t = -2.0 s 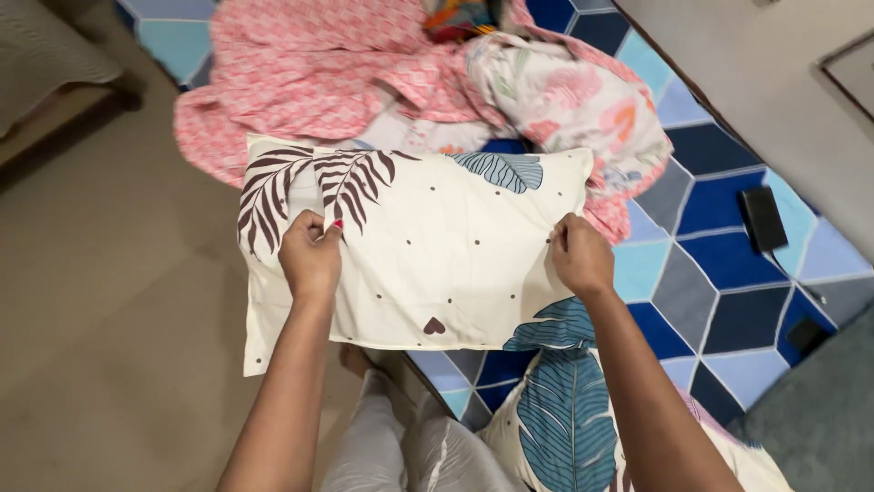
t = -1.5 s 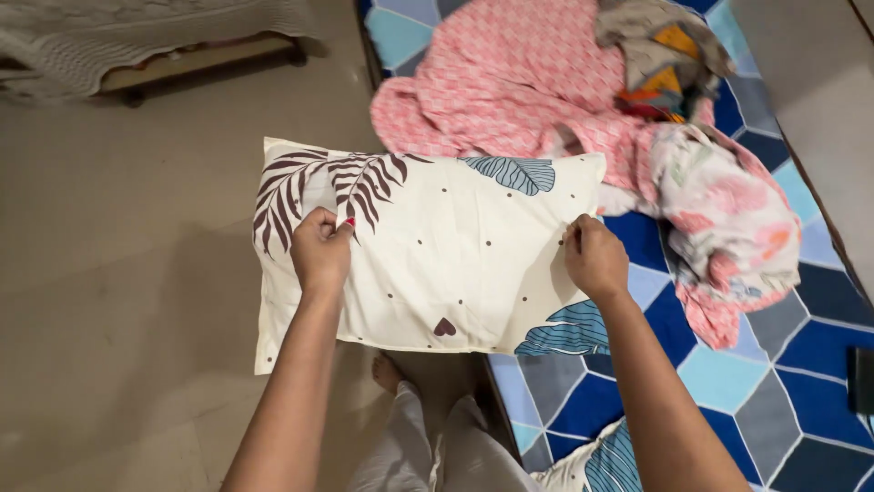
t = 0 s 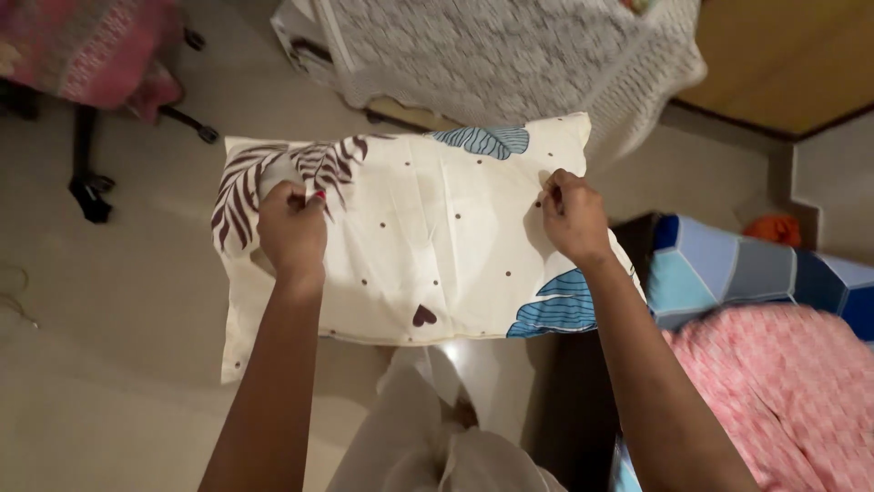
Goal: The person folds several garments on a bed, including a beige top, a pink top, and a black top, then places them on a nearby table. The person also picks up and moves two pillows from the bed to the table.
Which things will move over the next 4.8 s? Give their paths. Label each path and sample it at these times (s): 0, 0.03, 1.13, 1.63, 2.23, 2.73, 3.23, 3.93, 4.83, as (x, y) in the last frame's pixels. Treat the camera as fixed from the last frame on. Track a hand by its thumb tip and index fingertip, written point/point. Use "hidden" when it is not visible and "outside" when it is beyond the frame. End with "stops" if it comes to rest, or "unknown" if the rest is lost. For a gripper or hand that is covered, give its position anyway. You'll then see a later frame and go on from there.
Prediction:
cream pillow with dots and a heart: (423, 239) (409, 220) outside outside outside outside outside outside hidden
left hand: (320, 198)/(309, 205) (312, 185)/(301, 191) outside outside outside outside outside outside (536, 143)/(626, 133)
right hand: (545, 194)/(549, 190) (535, 176)/(538, 171) outside outside outside outside outside outside (535, 163)/(631, 156)

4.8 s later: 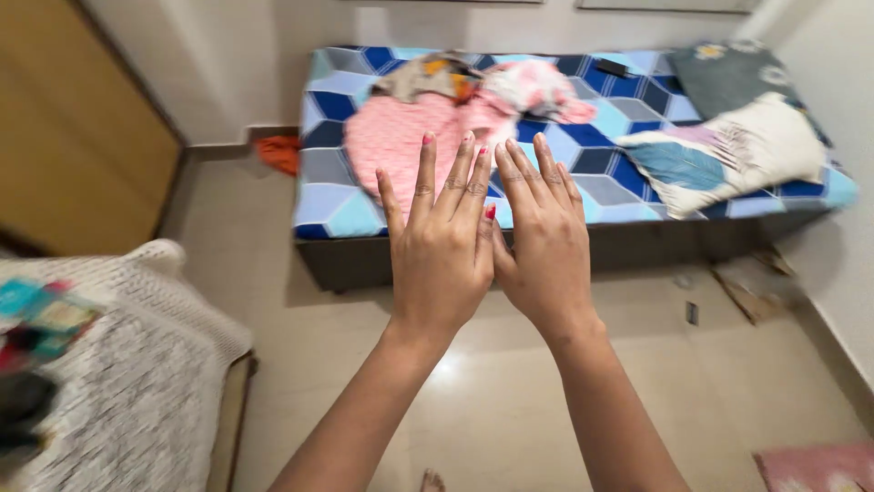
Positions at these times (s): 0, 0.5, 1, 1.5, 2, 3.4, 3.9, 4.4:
cream pillow with large blue, pink and brown leaves: (724, 157) (724, 157) (724, 157) (724, 157) (724, 157) (747, 184) (749, 172) (707, 129)
left hand: (485, 215)/(485, 152) (762, 178)/(787, 132) (855, 127)/outside (832, 87)/(837, 67) (809, 96)/(810, 86) (726, 183)/(731, 181) (745, 165)/(747, 162) (724, 120)/(724, 118)
right hand: (491, 216)/(500, 148) (750, 186)/(774, 138) (847, 136)/outside (828, 103)/(842, 74) (810, 106)/(818, 87) (777, 181)/(772, 178) (766, 177)/(763, 174) (750, 126)/(748, 123)

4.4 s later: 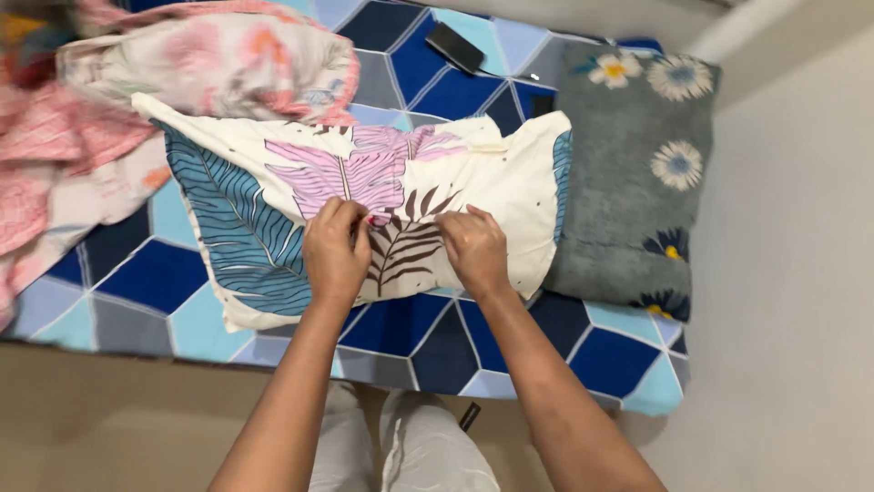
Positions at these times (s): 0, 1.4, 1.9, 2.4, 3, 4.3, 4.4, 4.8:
cream pillow with large blue, pink and brown leaves: (369, 212) outside outside outside outside outside outside outside
left hand: (364, 219)/(361, 218) outside outside outside unknown
right hand: (440, 226)/(439, 218) outside outside outside unknown

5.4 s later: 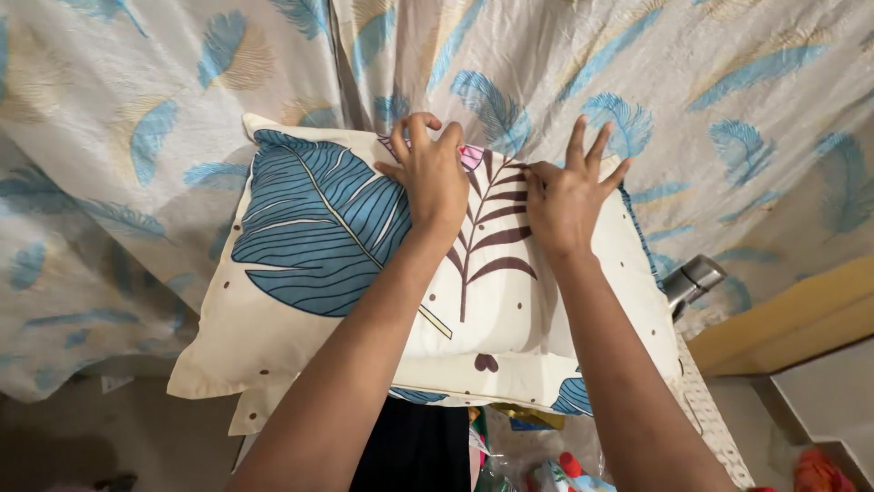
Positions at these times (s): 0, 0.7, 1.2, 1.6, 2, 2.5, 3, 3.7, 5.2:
cream pillow with large blue, pink and brown leaves: (437, 260) (427, 231) (426, 217) (505, 212) (505, 212) hidden hidden hidden hidden
water bottle with steel cap: (686, 286) (686, 286) (686, 286) (686, 286) hidden hidden hidden hidden (694, 417)
left hand: (454, 157)/(461, 149) (457, 105)/(462, 97) (486, 91)/(487, 97) (654, 127)/(648, 109) outside outside outside (850, 420)/(866, 406) (711, 411)/(687, 390)
right hand: (529, 175)/(530, 175) (505, 138)/(503, 138) (538, 139)/(550, 96) (724, 262)/(745, 203) outside outside outside (858, 430)/(870, 415) (671, 449)/(683, 441)

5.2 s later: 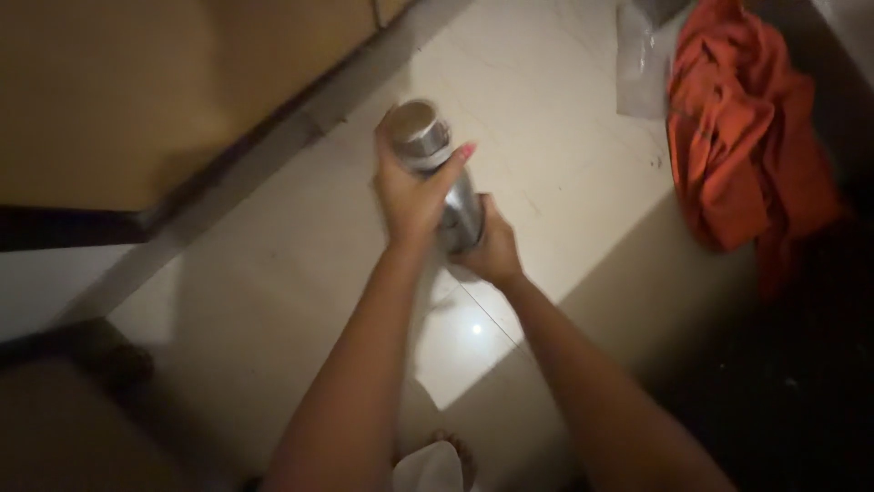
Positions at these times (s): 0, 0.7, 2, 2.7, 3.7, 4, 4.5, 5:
water bottle with steel cap: (444, 184) outside (157, 451) (157, 451) hidden hidden hidden hidden
left hand: (467, 153)/(400, 115) (74, 376)/outside (371, 431)/(367, 393) outside outside outside outside outside
right hand: (447, 256)/(468, 205) (109, 399)/(60, 352) (374, 456)/(369, 402) outside outside outside outside outside

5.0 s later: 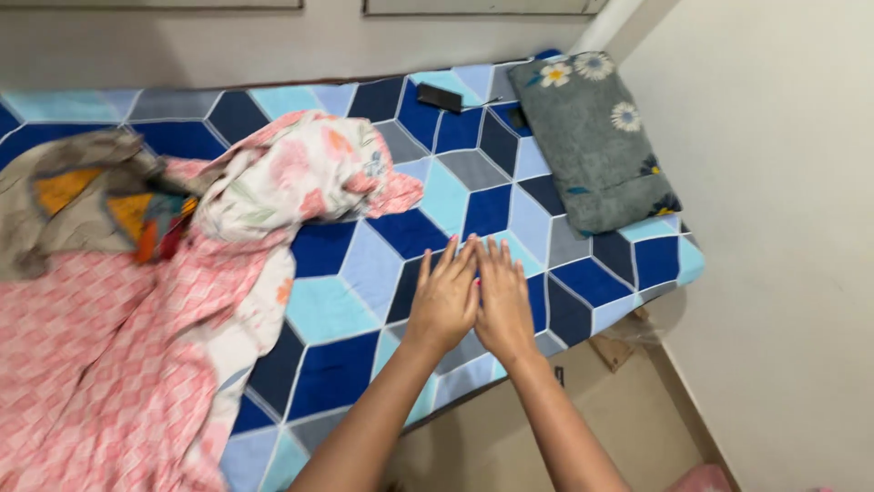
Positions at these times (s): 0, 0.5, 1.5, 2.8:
left hand: (476, 287)/(476, 248) (533, 192)/(529, 159) (540, 139)/(538, 116) (451, 130)/(451, 114)
right hand: (475, 289)/(479, 243) (530, 196)/(529, 158) (538, 142)/(547, 104) (476, 153)/(466, 118)

